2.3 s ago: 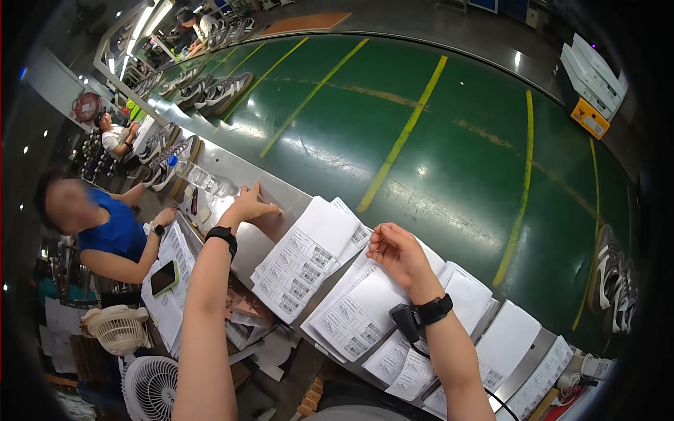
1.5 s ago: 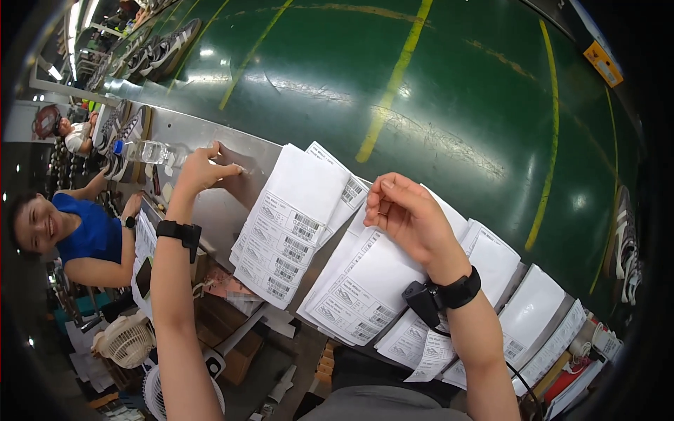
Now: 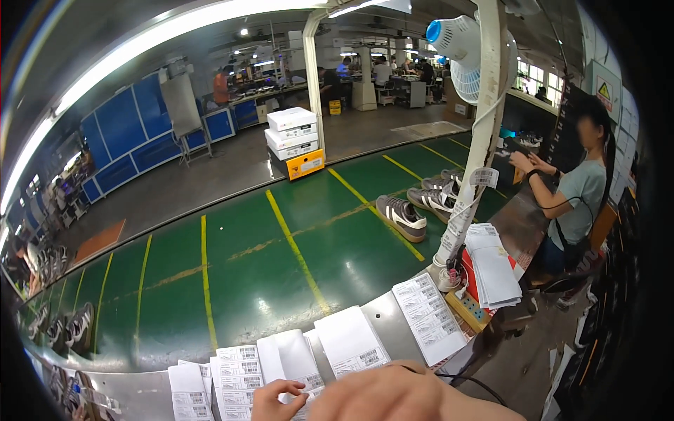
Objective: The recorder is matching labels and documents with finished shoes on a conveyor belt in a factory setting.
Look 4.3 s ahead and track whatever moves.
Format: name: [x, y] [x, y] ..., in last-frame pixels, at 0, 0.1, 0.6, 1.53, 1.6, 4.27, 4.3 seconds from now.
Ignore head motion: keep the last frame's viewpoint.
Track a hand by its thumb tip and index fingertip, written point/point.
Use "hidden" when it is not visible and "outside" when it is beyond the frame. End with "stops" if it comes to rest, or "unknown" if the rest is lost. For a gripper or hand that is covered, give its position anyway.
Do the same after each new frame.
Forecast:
left hand: [293, 394]/[290, 388] [305, 396]/[301, 390] outside/[310, 413] outside/[357, 417] outside [271, 364]/[259, 347] [270, 364]/[256, 345]

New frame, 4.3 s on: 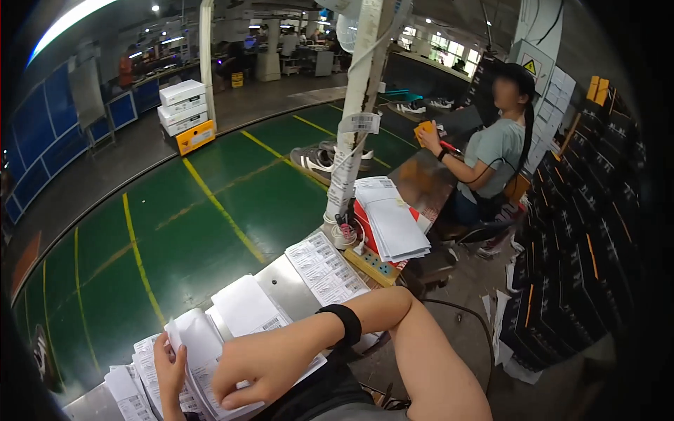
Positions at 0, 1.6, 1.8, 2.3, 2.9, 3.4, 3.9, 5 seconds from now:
left hand: [184, 352]/[166, 334] [144, 376]/[116, 344] [153, 366]/[135, 335] [251, 385]/[259, 364] [261, 307]/[259, 287] [253, 276]/[252, 259] [283, 293]/[279, 277] [308, 403]/[329, 410]
right hand: [234, 409]/[235, 406] [247, 338]/[242, 330] [261, 335]/[253, 322] [277, 335]/[266, 317] [262, 326]/[261, 320] [263, 330]/[261, 319] [262, 331]/[258, 319] [275, 321]/[272, 313]

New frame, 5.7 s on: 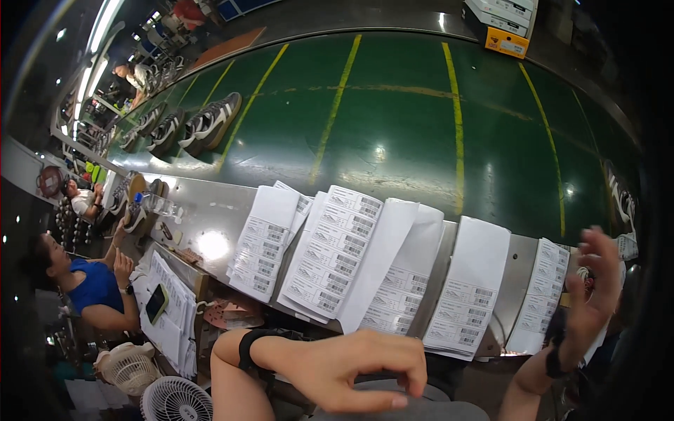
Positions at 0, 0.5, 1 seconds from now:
pair of grey sneakers with white stripes: [211, 124] [211, 124] [214, 110]
left hand: [395, 401]/[410, 391] [223, 167]/[220, 164] [213, 153]/[199, 134]

